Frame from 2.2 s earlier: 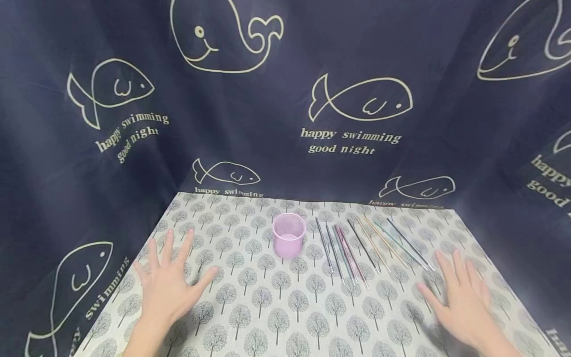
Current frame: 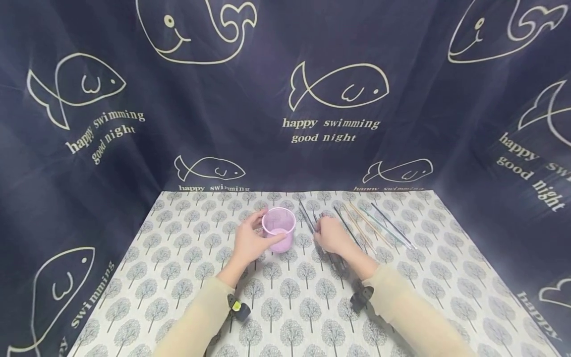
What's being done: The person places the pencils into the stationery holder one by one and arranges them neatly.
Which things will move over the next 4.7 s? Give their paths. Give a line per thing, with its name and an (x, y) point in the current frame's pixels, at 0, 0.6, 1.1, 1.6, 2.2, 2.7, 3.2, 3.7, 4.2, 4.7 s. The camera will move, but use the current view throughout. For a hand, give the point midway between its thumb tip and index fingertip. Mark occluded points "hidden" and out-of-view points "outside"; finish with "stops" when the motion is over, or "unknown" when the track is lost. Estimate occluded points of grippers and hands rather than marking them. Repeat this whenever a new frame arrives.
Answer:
dark blue pencil: (311, 225) (295, 179) (267, 201) (263, 205) (265, 206) (265, 211) stops
right hand: (321, 233) (304, 195) (278, 216) (278, 220) (280, 223) (282, 221) (310, 198) (329, 219) (327, 234) (328, 232)

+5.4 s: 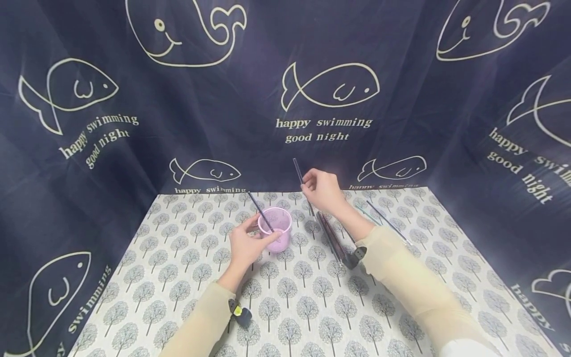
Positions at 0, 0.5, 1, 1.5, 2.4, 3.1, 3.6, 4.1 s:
dark blue pencil: (303, 185) (283, 178) (267, 200) (265, 209) stops
right hand: (309, 184) (288, 179) (272, 199) (271, 209) (270, 211) (309, 192) (324, 203) (323, 219)

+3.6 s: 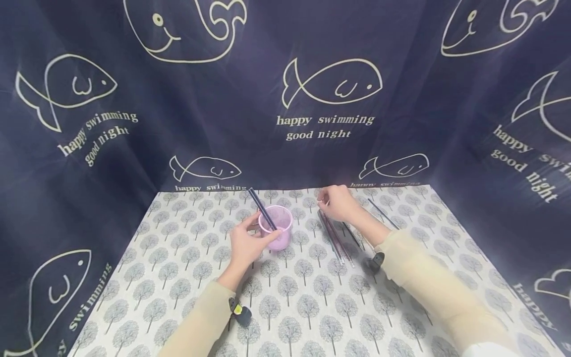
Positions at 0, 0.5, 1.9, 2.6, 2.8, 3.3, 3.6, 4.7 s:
teal pencil: (329, 236) (329, 236) (327, 232) (310, 188) (303, 183) (281, 184) (277, 194) (267, 207)
right hand: (325, 202) (324, 218) (329, 222) (314, 181) (308, 176) (286, 176) (281, 187) (270, 203)

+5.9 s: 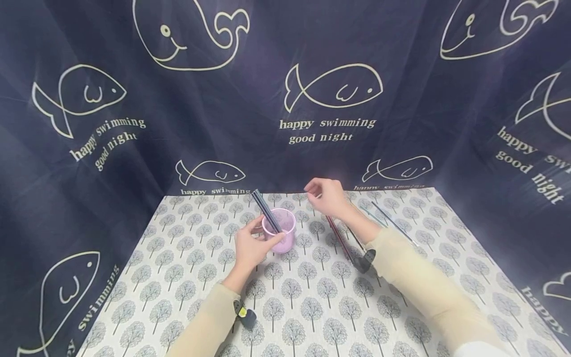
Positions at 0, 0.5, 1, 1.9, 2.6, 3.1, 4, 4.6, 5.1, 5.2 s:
dark red pencil: (338, 239) (338, 239) (338, 239) (340, 238) (318, 191) (298, 181) (274, 205) (270, 207) stops
right hand: (312, 192) (332, 205) (336, 223) (342, 235) (323, 191) (304, 182) (280, 205) (277, 209) (283, 207) (287, 204)

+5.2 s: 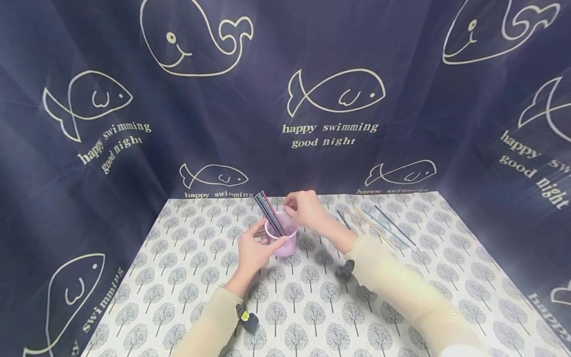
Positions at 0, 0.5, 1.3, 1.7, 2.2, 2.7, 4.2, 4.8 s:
pinkish-red pencil: (348, 246) (348, 246) (348, 244) (346, 241) (341, 229) (306, 194) (276, 210) (275, 210)
right hand: (290, 207) (322, 199) (347, 235) (354, 238) (341, 221) (309, 188) (281, 209) (291, 199)

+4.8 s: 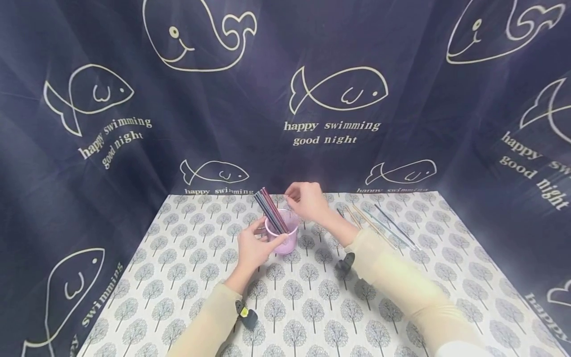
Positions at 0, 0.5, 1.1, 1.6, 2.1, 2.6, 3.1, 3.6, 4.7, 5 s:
black pencil: (341, 212) (341, 212) (341, 212) (353, 230) (351, 230) (334, 185) (293, 180) (278, 206) (271, 212) (272, 211)
right hand: (292, 197) (330, 188) (350, 206) (354, 225) (355, 225) (337, 185) (299, 181) (283, 209) (279, 215) (285, 209)

